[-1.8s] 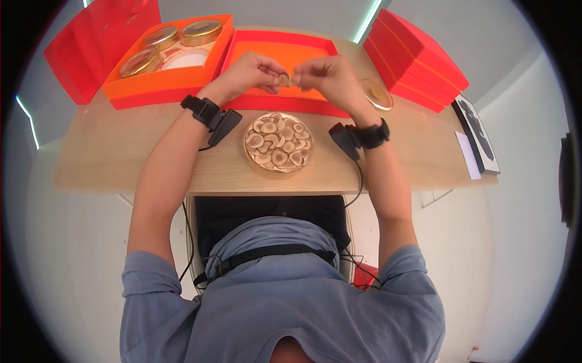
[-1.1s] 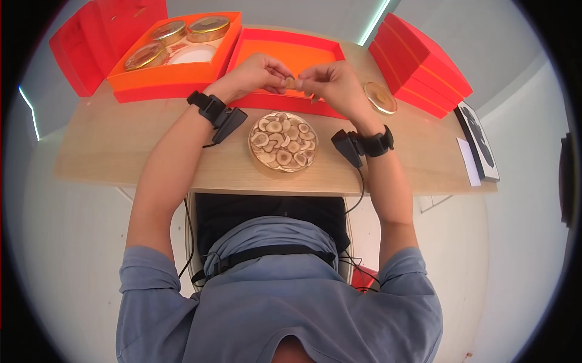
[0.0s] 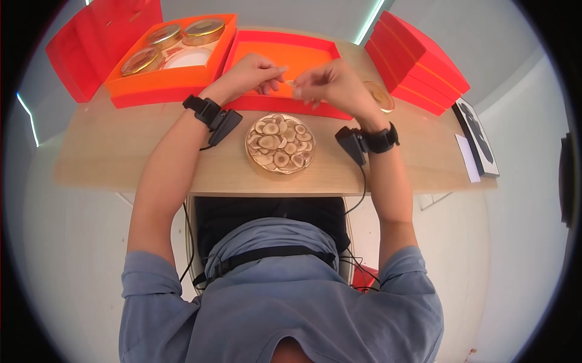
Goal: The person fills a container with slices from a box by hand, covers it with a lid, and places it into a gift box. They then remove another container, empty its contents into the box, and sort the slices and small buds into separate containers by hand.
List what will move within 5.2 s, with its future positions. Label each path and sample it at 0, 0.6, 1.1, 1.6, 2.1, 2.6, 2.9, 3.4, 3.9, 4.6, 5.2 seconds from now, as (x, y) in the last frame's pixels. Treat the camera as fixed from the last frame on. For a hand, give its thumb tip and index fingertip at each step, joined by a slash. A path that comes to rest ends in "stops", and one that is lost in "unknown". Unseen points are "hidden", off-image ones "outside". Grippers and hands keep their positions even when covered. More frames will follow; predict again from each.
small round tan slice: hidden (273, 116) (273, 116) (272, 118) (266, 119) (272, 134) (277, 146) stops
left hand: (285, 69)/(280, 83) (263, 90)/(254, 91) (261, 98)/(269, 86) (253, 122)/(266, 115) (252, 121)/(261, 114) (271, 133)/(281, 125) (268, 117)/(275, 108) (261, 103)/(264, 97) (251, 96)/(260, 83) (241, 104)/(247, 91) (242, 103)/(248, 89)
right hand: (300, 93)/(298, 91) (323, 95)/(321, 96) (310, 111)/(304, 102) (305, 122)/(296, 113) (307, 126)/(304, 119) (311, 126)/(312, 121) (315, 126)/(318, 121) (311, 125)/(313, 119) (311, 116)/(307, 109) (295, 94)/(286, 90) (288, 92)/(292, 87)

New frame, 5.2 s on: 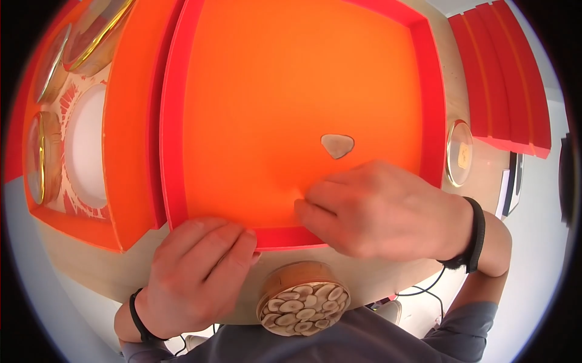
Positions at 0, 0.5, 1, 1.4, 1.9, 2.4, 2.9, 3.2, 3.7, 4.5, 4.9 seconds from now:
clear gold-rimmed container lid: (459, 153) (459, 153) (459, 153) (459, 153) (459, 153) (459, 153) (459, 153) (459, 153) (459, 153) (459, 152) (453, 132)
curved slice fragments: (316, 196) (333, 181) (341, 183) (332, 173) (323, 229) (314, 278) (305, 316) (305, 316) (305, 316) hidden hidden
triangular pale slice: (337, 145) (337, 145) (337, 145) (337, 145) (337, 145) (337, 145) (327, 139) (331, 208) (331, 302) hidden hidden
left hand: (242, 257)/(247, 236) (245, 258)/(247, 241) (248, 261)/(249, 243) (249, 263)/(251, 245) (246, 259)/(250, 243) (246, 260)/(248, 245) (246, 263)/(247, 248) (242, 261)/(244, 250) (250, 262)/(249, 250) (260, 264)/(232, 256) (261, 250)/(224, 245)
right hand: (339, 224)/(350, 214) (359, 184)/(350, 181) (378, 194)/(386, 189) (367, 205)/(372, 202) (356, 330)/(343, 327) (353, 326)/(356, 322) (365, 164)/(372, 160) (385, 192)/(394, 190) (349, 323)/(345, 326) (480, 178)/(480, 175) (440, 173)/(469, 140)

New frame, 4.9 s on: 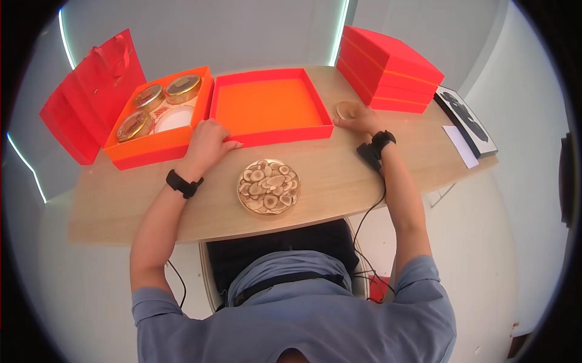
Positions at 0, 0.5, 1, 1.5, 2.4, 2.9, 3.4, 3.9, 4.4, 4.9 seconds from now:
round clear container of slices: (268, 187) (268, 187) (268, 187) (268, 187) (281, 183) (265, 181) (173, 96) (175, 110) stops
clear gold-rimmed container lid: (349, 112) (292, 139) (268, 181) (268, 182) (281, 180) (264, 177) (173, 91) (175, 106) stops
left hand: (237, 146)/(222, 141) (235, 141)/(228, 136) (232, 141)/(224, 143) (231, 142)/(226, 140) (284, 215)/(271, 157) (275, 210)/(262, 155) (187, 105)/(173, 83) (186, 117)/(171, 98) (182, 124)/(173, 101) (184, 122)/(175, 102)
right hand: (335, 122)/(351, 104) (296, 173)/(287, 122) (276, 216)/(254, 166) (274, 217)/(255, 170) (308, 203)/(297, 134) (325, 167)/(329, 111) (331, 159)/(337, 110) (334, 161)/(338, 113) (330, 168)/(331, 122) (329, 170)/(329, 126)

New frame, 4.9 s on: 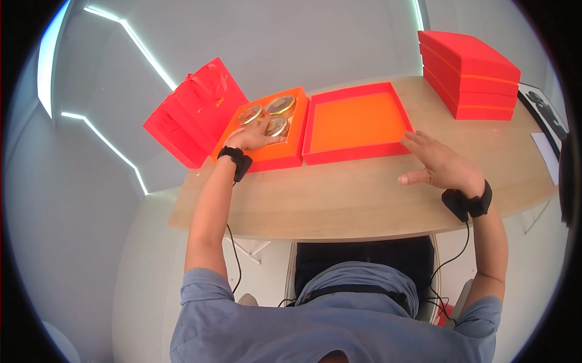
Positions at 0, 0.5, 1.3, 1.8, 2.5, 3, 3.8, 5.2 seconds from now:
orange gift box base: (264, 131) (264, 131) (264, 131) (265, 133) (320, 131) (326, 159) stops
red gift box lid with orange interior: (356, 123) (356, 123) (356, 123) (367, 114) (367, 43) (316, 98) (329, 115) (329, 113)
left hand: (282, 139)/(273, 121) (280, 138)/(269, 126) (279, 124)/(275, 112) (216, 151)/(216, 149) (264, 142)/(268, 141) (242, 105)/(261, 99) (268, 115)/(283, 116) (265, 116)/(280, 115)
right hand: (402, 185)/(407, 141) (400, 189)/(404, 146) (370, 157)/(372, 142) (379, 131)/(392, 128) (426, 11)/(416, 13) (351, 71)/(349, 85) (366, 97)/(361, 103) (370, 95)/(364, 101)

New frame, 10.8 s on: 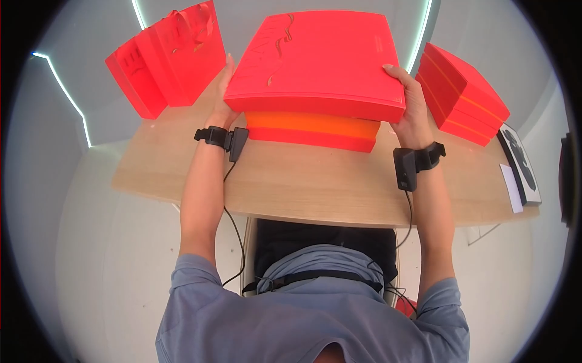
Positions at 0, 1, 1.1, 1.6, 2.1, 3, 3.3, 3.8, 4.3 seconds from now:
orange gift box base: (311, 132) (314, 102) (314, 102) (304, 101) (251, 103) (247, 99) (249, 97) (248, 97) (243, 95)
red gift box lid with orange interior: (318, 64) (429, 66) (422, 75) (397, 82) (397, 118) (374, 113) (378, 117) (382, 123) (382, 125)
left hand: (228, 56)/(261, 57) (316, 126)/(302, 108) (312, 125)/(303, 103) (300, 123)/(288, 110) (227, 131)/(209, 121) (275, 132)/(257, 122) (276, 131)/(256, 122) (269, 127)/(246, 120) (268, 123)/(243, 116)
right hand: (389, 66)/(379, 61) (449, 89)/(454, 47) (440, 92)/(444, 53) (418, 111)/(420, 93) (355, 127)/(353, 117) (328, 145)/(343, 141) (326, 150)/(341, 147) (328, 156)/(337, 153) (336, 158)/(352, 153)

